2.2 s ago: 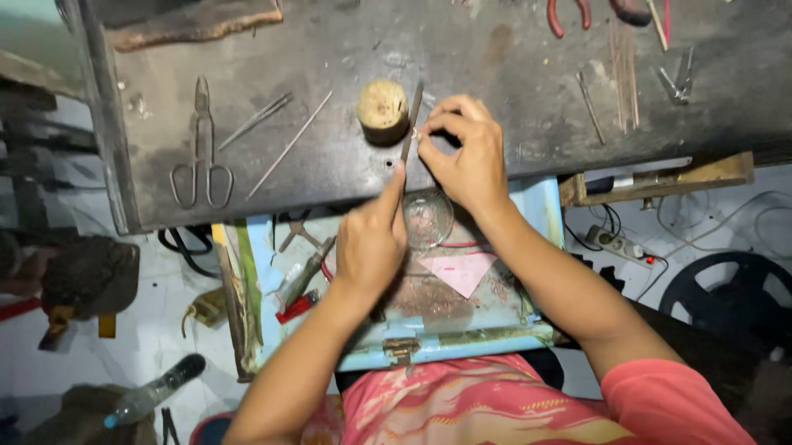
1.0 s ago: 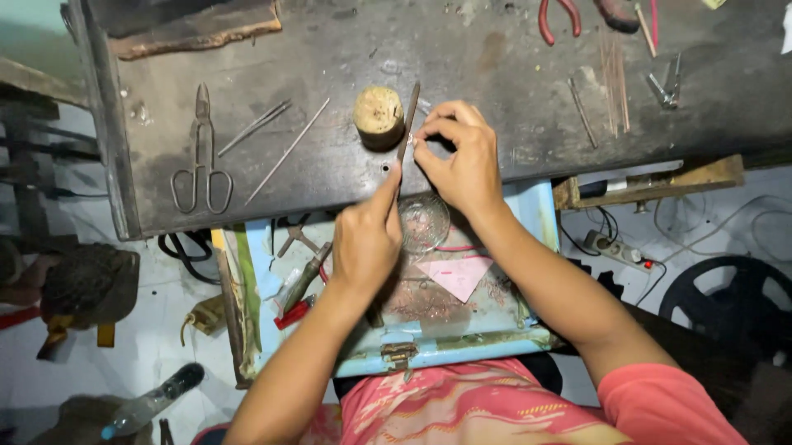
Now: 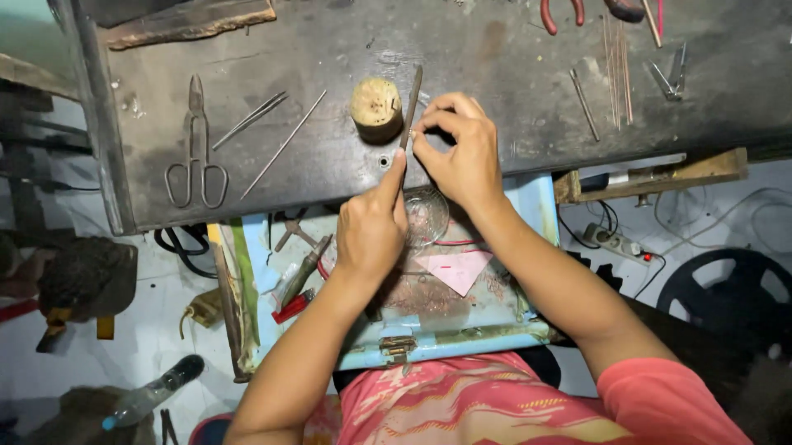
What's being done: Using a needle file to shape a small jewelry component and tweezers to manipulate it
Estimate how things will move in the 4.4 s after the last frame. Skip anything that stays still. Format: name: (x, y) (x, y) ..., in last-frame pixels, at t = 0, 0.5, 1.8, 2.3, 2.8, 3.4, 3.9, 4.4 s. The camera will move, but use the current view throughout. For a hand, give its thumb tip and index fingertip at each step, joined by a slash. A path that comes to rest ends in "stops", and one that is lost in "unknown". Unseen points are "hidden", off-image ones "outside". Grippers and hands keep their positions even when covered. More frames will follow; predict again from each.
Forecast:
metal needle file: (411, 111) (410, 131) (406, 143) (408, 112) (403, 142) (404, 114) (401, 147) (402, 124)
left hand: (394, 187)/(406, 153) (394, 205)/(406, 172) (395, 218)/(405, 183) (393, 186)/(404, 154) (389, 219)/(401, 183) (388, 186)/(401, 155) (385, 221)/(397, 190) (388, 193)/(400, 163)

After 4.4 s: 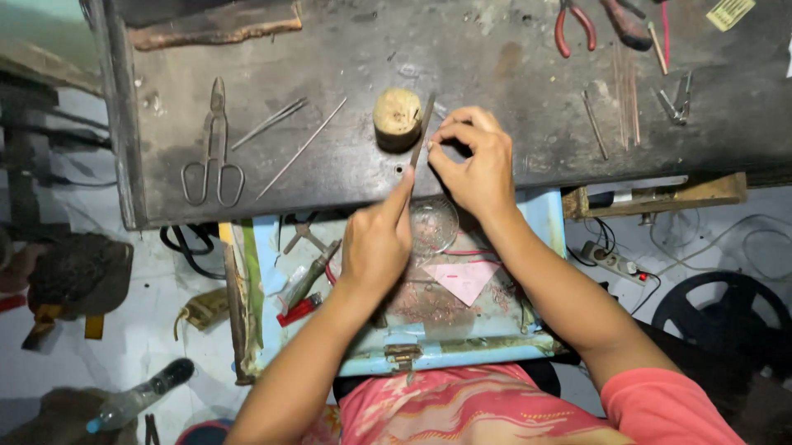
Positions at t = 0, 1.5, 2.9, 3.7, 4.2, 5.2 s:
metal needle file: (421, 135) (425, 123) (312, 179) (329, 256) (363, 210) (414, 164)
small copper jewelry component: (429, 143) (427, 143) (423, 166) (412, 241) (424, 176) (428, 147)
left hand: (402, 201)/(416, 172) (409, 192)/(419, 164) (365, 228)/(376, 216) (417, 240)/(406, 237) (350, 255)/(370, 226) (397, 229)/(406, 200)
right hand: (433, 147)/(435, 146) (431, 148)/(433, 146) (431, 174)/(425, 163) (427, 239)/(421, 211) (430, 177)/(428, 177) (433, 151)/(437, 148)

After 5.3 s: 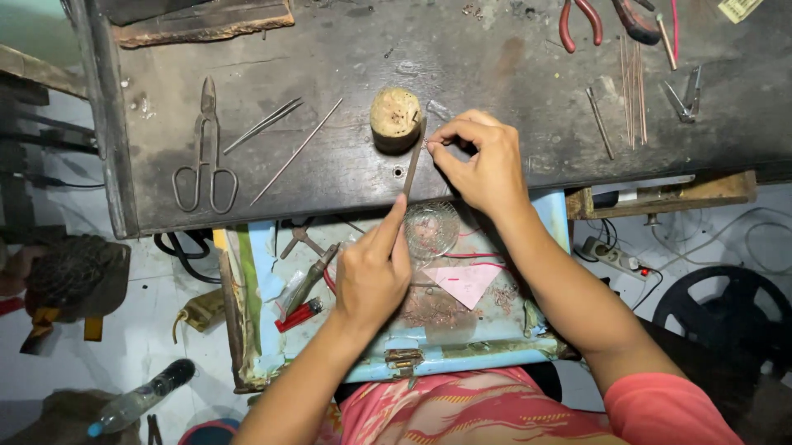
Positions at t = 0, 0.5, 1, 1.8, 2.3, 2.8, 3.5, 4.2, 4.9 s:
metal needle file: (413, 161) (420, 132) (418, 151) (421, 132) (419, 149) (420, 138) (421, 142) (422, 134) (421, 133)
left hand: (398, 227)/(406, 198) (404, 201)/(416, 172) (398, 222)/(412, 191) (404, 201)/(415, 171) (402, 220)/(414, 190) (404, 207)/(414, 176) (403, 211)/(415, 182) (401, 204)/(413, 176) (407, 200)/(415, 174)

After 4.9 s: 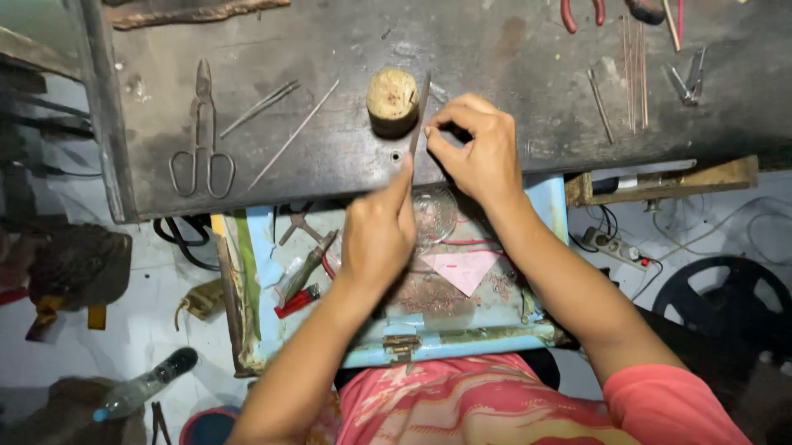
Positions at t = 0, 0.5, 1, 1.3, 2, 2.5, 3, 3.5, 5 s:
metal needle file: (420, 117) (419, 112) (420, 132) (424, 114) (410, 158) (326, 165) (361, 207) (378, 228) (404, 160)
small copper jewelry component: (427, 130) (426, 129) (429, 126) (429, 123) (428, 122) (429, 125) (450, 229) (447, 233) (422, 125)
left hand: (406, 187)/(414, 160) (402, 179)/(412, 153) (402, 202)/(411, 174) (407, 187)/(415, 162) (393, 224)/(401, 194) (379, 227)/(379, 205) (464, 236)/(437, 221) (452, 235)/(435, 231) (393, 216)/(397, 195)
right hand: (429, 131)/(434, 132) (429, 130)/(434, 133) (433, 127)/(437, 128) (430, 127)/(436, 128) (432, 127)/(436, 127) (432, 128)/(430, 124) (467, 233)/(454, 209) (466, 229)/(456, 212) (428, 131)/(430, 129)

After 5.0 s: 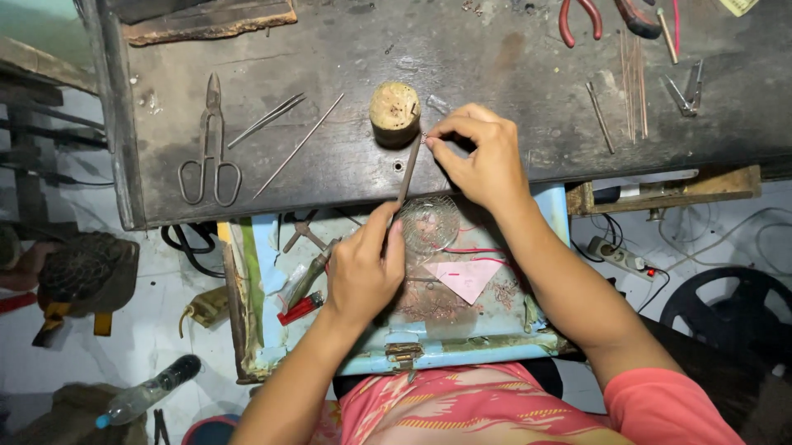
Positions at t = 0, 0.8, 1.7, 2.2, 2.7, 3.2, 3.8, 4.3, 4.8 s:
metal needle file: (408, 172) (421, 128) (421, 134) (422, 150) (423, 128) (419, 143) (420, 143) (361, 216) (359, 214)
small copper jewelry component: (426, 138) (425, 139) (431, 139) (430, 139) (427, 141) (431, 141) (430, 140) (427, 136) (420, 226)
left hand: (396, 226)/(401, 206) (402, 189)/(411, 164) (404, 195)/(414, 171) (412, 218)/(419, 188) (409, 193)/(416, 166) (400, 202)/(408, 180) (404, 203)/(410, 180) (364, 272)/(352, 235) (421, 230)/(407, 220)
right hand: (432, 144)/(434, 142) (432, 140)/(433, 139) (435, 142)/(437, 141) (434, 141)/(436, 142) (433, 144)/(437, 143) (435, 143)/(440, 142) (435, 142)/(438, 143) (435, 144)/(432, 128) (427, 231)/(420, 220)

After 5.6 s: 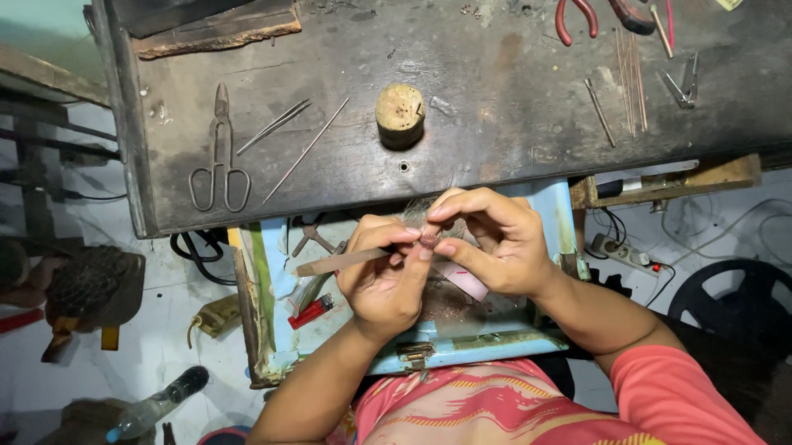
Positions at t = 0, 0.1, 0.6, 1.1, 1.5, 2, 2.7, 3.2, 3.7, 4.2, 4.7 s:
metal needle file: (349, 260) (345, 261) (333, 270) (327, 277) (360, 301) (328, 264) (334, 275) (329, 267) (320, 241) (364, 200) (396, 215)
small copper jewelry component: (428, 241) (428, 243) (433, 246) (431, 247) (426, 244) (424, 240) (425, 241) (424, 241) (420, 236) (426, 137) (423, 137)
left hand: (428, 239)/(414, 239) (428, 243)/(411, 240) (433, 246)/(409, 244) (432, 246)/(397, 238) (426, 246)/(412, 249) (424, 240)/(398, 232) (423, 240)/(399, 240) (423, 240)/(392, 235) (421, 234)/(383, 212) (353, 252)/(354, 218) (388, 257)/(388, 232)
right hand: (438, 246)/(438, 221) (440, 244)/(437, 220) (443, 255)/(443, 229) (442, 249)/(437, 227) (439, 246)/(427, 221) (437, 244)/(435, 213) (438, 243)/(436, 228) (437, 240)/(428, 228) (426, 234)/(422, 227) (429, 136)/(429, 135) (432, 139)/(434, 135)

